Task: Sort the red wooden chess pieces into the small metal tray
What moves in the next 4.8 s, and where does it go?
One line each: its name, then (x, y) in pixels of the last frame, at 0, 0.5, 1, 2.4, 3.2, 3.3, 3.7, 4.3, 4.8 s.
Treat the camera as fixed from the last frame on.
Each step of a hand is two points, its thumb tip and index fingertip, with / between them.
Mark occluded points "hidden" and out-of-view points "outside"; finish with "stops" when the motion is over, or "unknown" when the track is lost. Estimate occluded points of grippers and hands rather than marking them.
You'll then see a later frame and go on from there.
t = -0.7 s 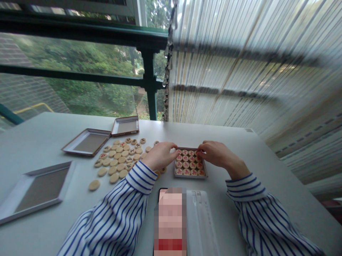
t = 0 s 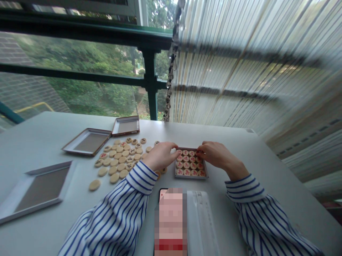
right hand: (199, 153)/(199, 153) (201, 153)/(198, 154) (201, 153)/(198, 154) (201, 154)/(199, 154) (206, 158)/(200, 157) (205, 158)/(199, 157) (203, 162)/(200, 161) (204, 167)/(203, 166) (204, 166)/(205, 165)

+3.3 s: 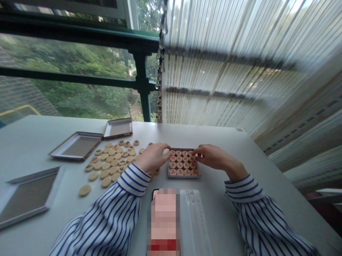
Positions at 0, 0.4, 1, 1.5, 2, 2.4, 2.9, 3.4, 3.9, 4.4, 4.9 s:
left hand: (174, 152)/(171, 149) (173, 152)/(171, 149) (174, 152)/(171, 149) (174, 152)/(171, 148) (171, 155)/(170, 152) (170, 156)/(171, 153) (172, 156)/(172, 154) (172, 157)/(172, 153) (172, 156)/(172, 153) (154, 138)/(153, 134) (116, 169)/(119, 162)
right hand: (197, 157)/(192, 157) (195, 162)/(193, 161) (196, 166)/(196, 165) (196, 165)/(198, 164) (197, 159)/(202, 164) (197, 159)/(201, 164) (197, 159)/(201, 164) (197, 158)/(201, 163) (198, 157)/(202, 163) (191, 148)/(195, 154) (185, 153)/(186, 156)

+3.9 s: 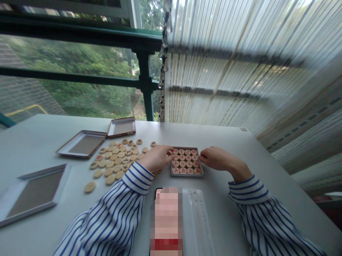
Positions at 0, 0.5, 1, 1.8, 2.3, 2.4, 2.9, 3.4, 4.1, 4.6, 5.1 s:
round wooden chess piece with black character: hidden (129, 212) (129, 212) (129, 211) (135, 196) (136, 193) (155, 177) (176, 160) (189, 151) (194, 153) (192, 153)
left hand: (174, 155)/(174, 152) (157, 137)/(156, 133) (120, 167)/(123, 160) (131, 219)/(137, 205) (137, 201)/(139, 192) (139, 198)/(140, 189) (161, 183)/(161, 171) (184, 165)/(182, 158) (196, 154)/(194, 151) (194, 151)/(197, 152) (194, 150)/(196, 149)
right hand: (200, 157)/(205, 163) (194, 148)/(198, 154) (188, 152)/(189, 156) (163, 187)/(165, 189) (164, 190)/(166, 190) (165, 189)/(167, 189) (180, 170)/(178, 169) (195, 157)/(191, 155) (200, 149)/(196, 146) (199, 152)/(194, 151) (195, 155)/(192, 151)

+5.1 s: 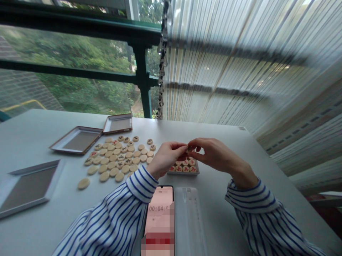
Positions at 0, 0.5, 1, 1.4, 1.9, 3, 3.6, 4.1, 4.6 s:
round wooden chess piece with black character: (188, 151) (189, 153) (194, 157) (195, 163) (193, 166) stops
left hand: (190, 148)/(192, 148) (191, 150)/(193, 150) (172, 147)/(173, 144) (170, 150)/(173, 148) (170, 152)/(173, 150) stops
right hand: (191, 153)/(188, 149) (192, 155)/(189, 152) (196, 160)/(193, 159) (197, 168)/(198, 167) stops

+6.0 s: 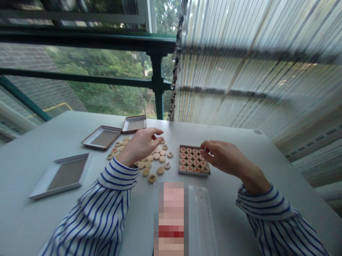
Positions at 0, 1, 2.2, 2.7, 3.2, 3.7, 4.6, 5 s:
round wooden chess piece with black character: (152, 178) (152, 178) (160, 162) (180, 148) (192, 152) (194, 152) (194, 152) (198, 157)
left hand: (163, 138)/(164, 134) (152, 183)/(155, 173) (164, 165)/(161, 159) (185, 153)/(183, 147) (196, 153)/(194, 151) (194, 149)/(197, 151) (194, 151)/(194, 151) (186, 149)/(187, 148)
right hand: (204, 152)/(203, 151) (178, 171)/(175, 170) (186, 163)/(181, 159) (203, 149)/(199, 144) (203, 151)/(198, 148) (197, 156)/(193, 152) (197, 157)/(193, 153) (200, 160)/(198, 159)

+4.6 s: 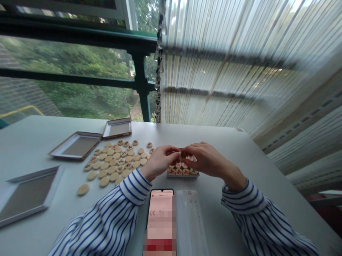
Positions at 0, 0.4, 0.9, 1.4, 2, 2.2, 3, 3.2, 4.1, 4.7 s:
round wooden chess piece with black character: (182, 154) (186, 159) (186, 165) (186, 167) (187, 168) stops
left hand: (182, 154)/(182, 153) (174, 152)/(175, 150) (170, 153)/(170, 151) (170, 154)/(169, 152) (171, 154)/(169, 152) (171, 154)/(169, 152) (171, 154)/(169, 151) (171, 154)/(169, 151) (163, 147)/(162, 145) (157, 150)/(156, 149)
right hand: (184, 159)/(181, 155) (188, 162)/(186, 161) (190, 169)/(190, 169) (188, 172)/(191, 171) (190, 171)/(190, 171) (190, 172)/(190, 172) (189, 172)/(189, 172) (189, 172)/(190, 172) (193, 165)/(191, 166) (191, 160)/(188, 160)

